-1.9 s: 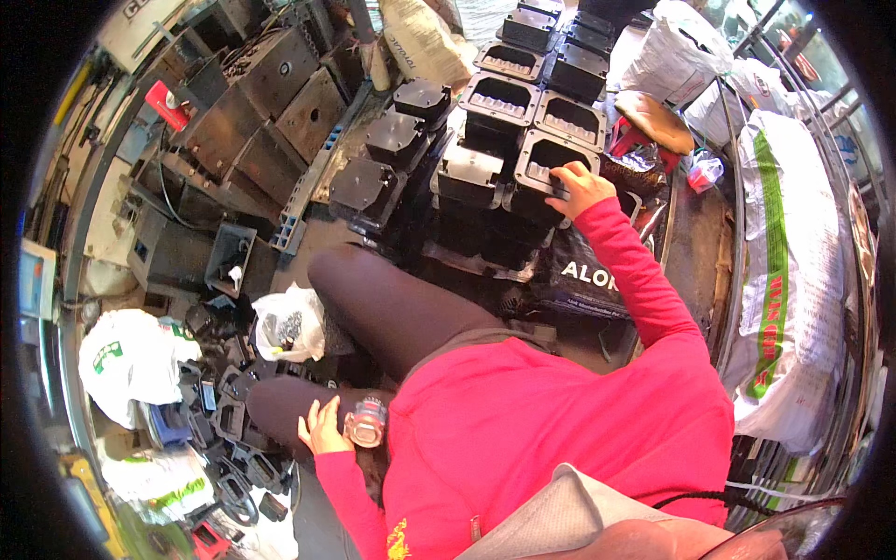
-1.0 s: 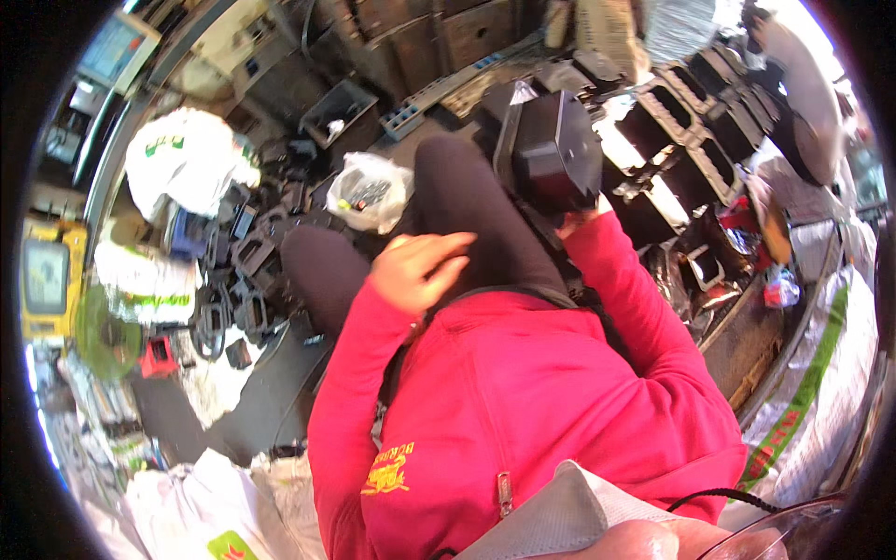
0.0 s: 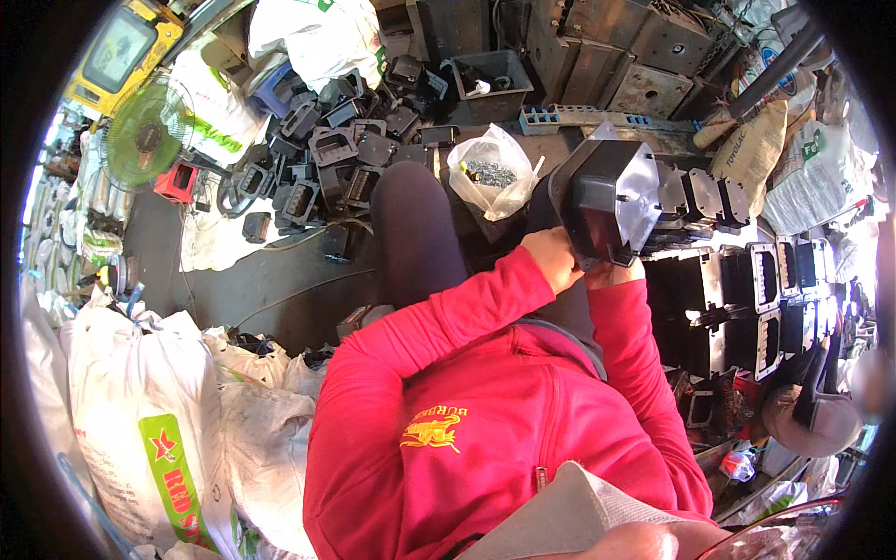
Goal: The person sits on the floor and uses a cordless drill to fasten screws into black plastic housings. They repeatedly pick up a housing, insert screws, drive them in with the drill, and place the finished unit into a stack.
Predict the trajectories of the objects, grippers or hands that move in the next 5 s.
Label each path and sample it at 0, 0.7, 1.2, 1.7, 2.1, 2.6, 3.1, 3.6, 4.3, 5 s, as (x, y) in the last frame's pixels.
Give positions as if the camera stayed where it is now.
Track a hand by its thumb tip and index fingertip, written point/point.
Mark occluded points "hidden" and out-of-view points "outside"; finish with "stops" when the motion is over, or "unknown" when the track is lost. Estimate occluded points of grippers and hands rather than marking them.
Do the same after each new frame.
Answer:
black plastic housing: (605, 199) (599, 240) (575, 283) (568, 285) stops
grey and red cordless drill: (361, 322) (361, 322) (361, 322) (361, 322) (361, 322) (450, 314) (429, 291) (472, 312) (479, 289) (497, 289)
left hand: (583, 267)/(587, 252) (494, 220)/(496, 203) (591, 244)/(591, 243) (585, 254)/(582, 254) (577, 258)/(574, 250) (436, 336)/(454, 294) (461, 318)/(462, 248) (497, 327)/(507, 268) (500, 310)/(525, 258) (534, 303)/(544, 257)
right hand: (623, 230)/(609, 217) (641, 255)/(636, 242) (596, 274)/(601, 260) (578, 278)/(594, 256) (573, 281)/(592, 259) (581, 281)/(597, 258) (568, 284)/(589, 260) stops

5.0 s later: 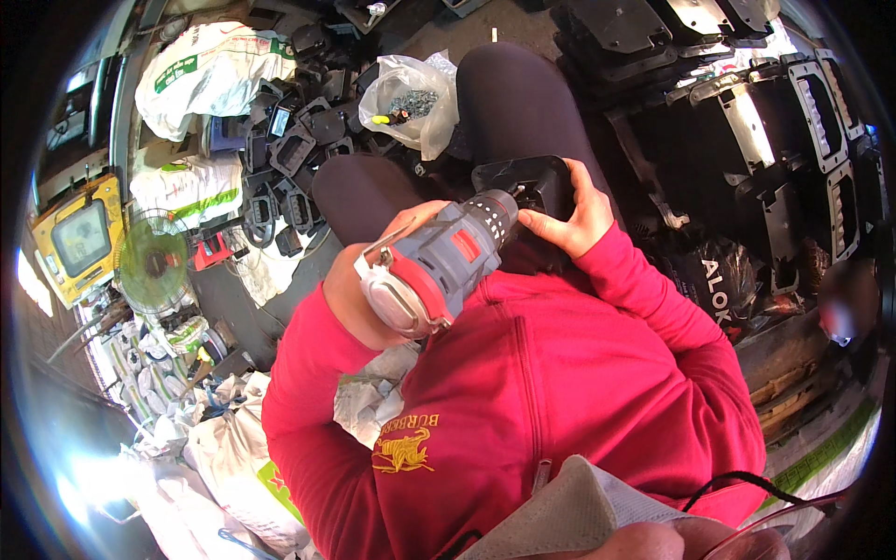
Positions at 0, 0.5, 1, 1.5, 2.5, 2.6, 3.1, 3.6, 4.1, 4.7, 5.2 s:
grey and red cordless drill: (437, 263) (452, 266) (376, 248) (392, 123) (333, 275) (340, 271) (357, 273) (390, 294) (448, 264) (452, 263) (460, 256)
small metal screw: hidden hidden hidden hidden (457, 165) (475, 161) (505, 179) (517, 199) hidden hidden hidden
left hand: (457, 287)/(458, 216) (478, 270)/(480, 233) (411, 288)/(401, 239) (410, 130)/(400, 121) (363, 310)/(356, 253) (370, 309)/(364, 256) (385, 313)/(379, 253) (424, 321)/(404, 246) (454, 303)/(449, 220) (458, 299)/(470, 213) (475, 288)/(486, 226)
right hand: (524, 217)/(551, 164) (528, 218)/(553, 170) (541, 207)/(558, 162) (549, 196)/(575, 140) (478, 151)/(457, 145) (496, 143)/(471, 138) (516, 156)/(490, 166) (571, 156)/(602, 98) (537, 207)/(553, 143) (534, 215)/(537, 167) (533, 218)/(535, 172)

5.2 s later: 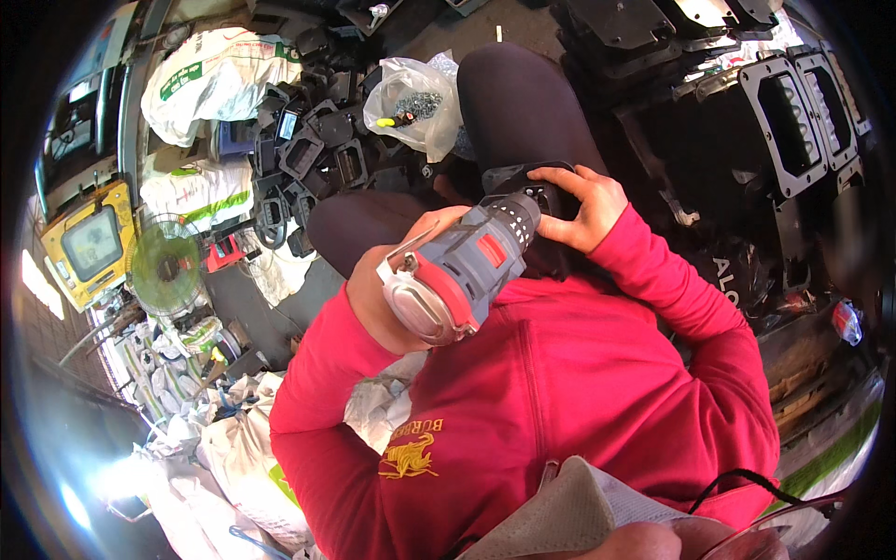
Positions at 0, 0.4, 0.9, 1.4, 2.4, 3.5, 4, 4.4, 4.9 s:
black plastic housing: (542, 218) (545, 223) (531, 212) (574, 211) (529, 259) (545, 223) (550, 232) stops
grey and red cordless drill: (462, 263) (465, 251) (359, 140) (388, 131) (344, 291) (417, 278) (430, 267) (432, 264) (453, 274)
small metal screw: hidden hidden hidden hidden (482, 184) (510, 201) (522, 197) hidden hidden
left hand: (478, 294)/(488, 232) (480, 283)/(483, 216) (379, 145)/(377, 137) (410, 134)/(406, 128) (372, 333)/(370, 284) (446, 314)/(415, 246) (458, 303)/(442, 230) (444, 300)/(445, 230) (463, 303)/(460, 226)
right hand: (538, 221)/(540, 174) (548, 213)/(541, 171) (550, 234)/(527, 166) (597, 196)/(568, 161) (496, 161)/(477, 171) (538, 204)/(530, 144) (538, 210)/(524, 164) (536, 216)/(522, 171) (539, 222)/(523, 179)

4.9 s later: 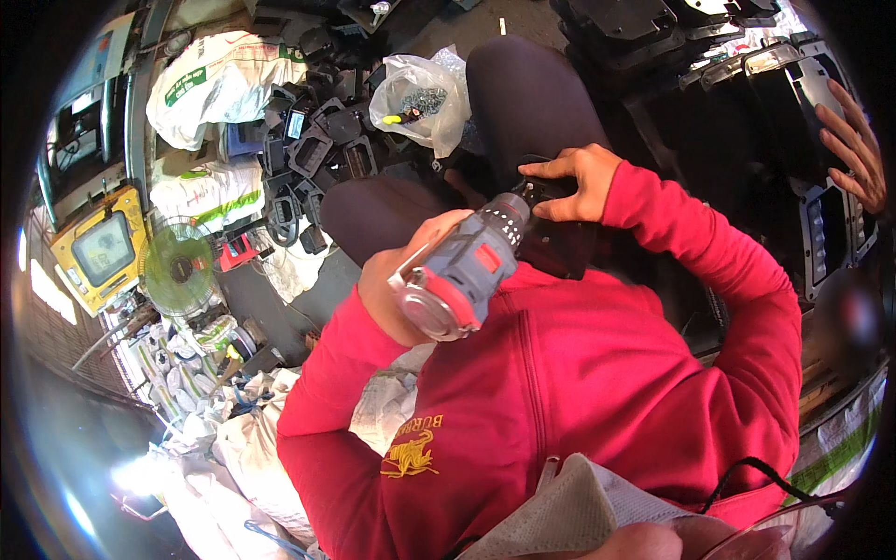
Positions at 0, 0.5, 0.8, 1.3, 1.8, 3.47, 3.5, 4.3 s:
black plastic housing: (557, 230) (556, 226) (542, 223) (490, 285) (490, 285) (490, 285) (490, 285) (542, 221)
grey and red cordless drill: (462, 269) (366, 194) (395, 119) (363, 151) (369, 247) (425, 274) stops
small metal screw: hidden hidden hidden hidden (481, 167) (507, 174) (506, 176) (507, 202)
left hand: (473, 298)/(468, 222) (384, 230)/(384, 206) (410, 127)/(405, 121) (377, 162)/(376, 153) (384, 321)/(379, 277) (439, 330)/(401, 263) (439, 330)/(401, 266) (440, 315)/(418, 256)
right hand: (547, 215)/(530, 173) (557, 203)/(540, 159) (557, 197)/(550, 150) (512, 143)/(498, 83) (483, 144)/(452, 145) (515, 162)/(503, 161) (517, 162)/(502, 158) (542, 159)/(560, 149)

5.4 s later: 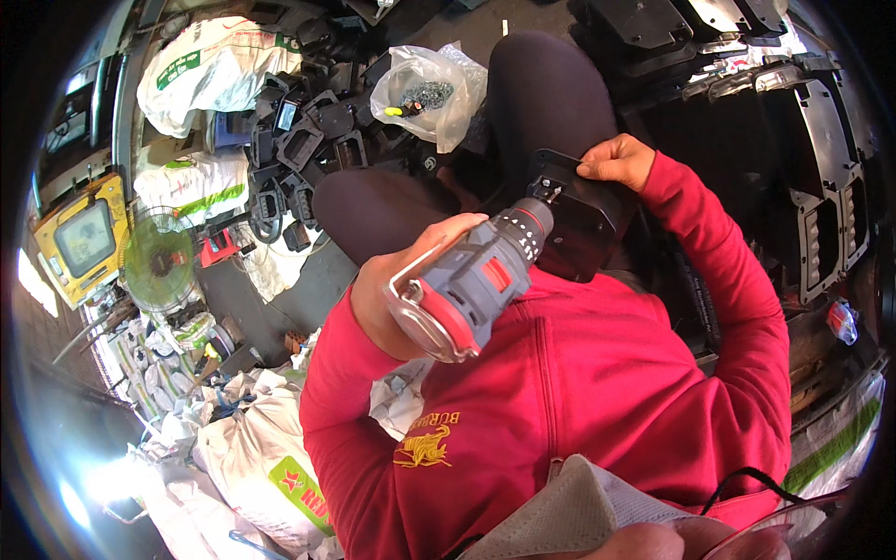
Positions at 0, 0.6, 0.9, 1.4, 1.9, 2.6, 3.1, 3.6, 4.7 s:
black plastic housing: (577, 216) (571, 220) (571, 221) (582, 205) (404, 210) (298, 141) hidden hidden hidden
grey and red cordless drill: (470, 283) (472, 282) (478, 278) (451, 274) (460, 270) stops
black plastic housing: hidden hidden hidden hidden hidden hidden hidden (846, 300) (789, 138)
left hand: (481, 324)/(473, 221) (471, 265)/(493, 249) (495, 245)/(502, 239) (467, 312)/(441, 235) (360, 252)/(380, 217) (282, 159)/(288, 156) (334, 123)/(331, 112) (437, 204)/(432, 174) (472, 193)/(455, 132)
right hand: (582, 172)/(576, 179) (575, 176)/(579, 189) (572, 179)/(577, 192) (608, 153)/(609, 167) (468, 114)/(448, 135) (571, 66)/(555, 69) (562, 72)/(541, 60) (737, 170)/(703, 133) (846, 203)/(781, 97)

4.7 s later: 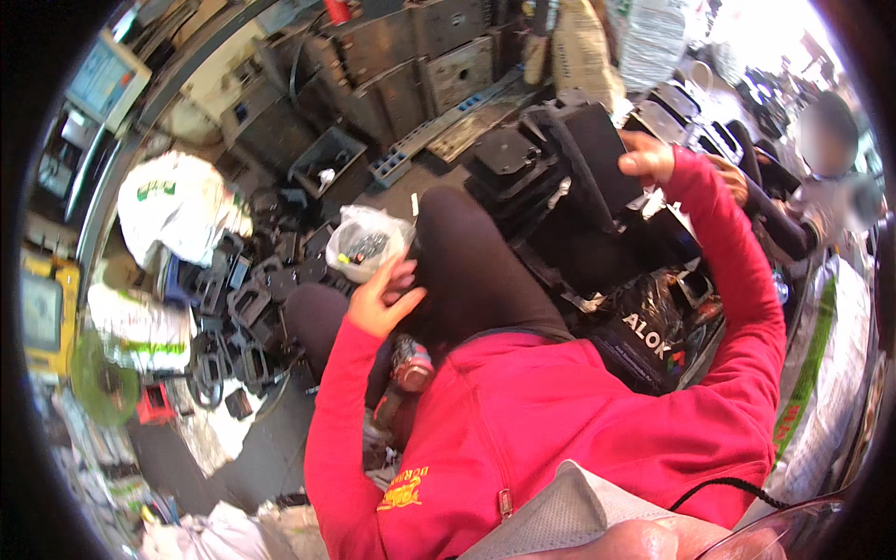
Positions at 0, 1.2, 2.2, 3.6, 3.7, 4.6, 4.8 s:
black plastic housing: (588, 162) (464, 258) (471, 267) (493, 287) (503, 282) (489, 293) (490, 293)
left hand: (416, 296)/(400, 252) (471, 282)/(475, 260) (482, 309)/(485, 296) (433, 272)/(439, 274) (433, 281)/(444, 287) (460, 325)/(461, 326) (445, 311)/(442, 302)
right hand: (630, 162)/(588, 151) (503, 220)/(454, 243) (483, 279)/(463, 292) (513, 247)/(500, 268) (523, 244)/(507, 261) (514, 267)/(509, 272) (530, 247)/(520, 252)

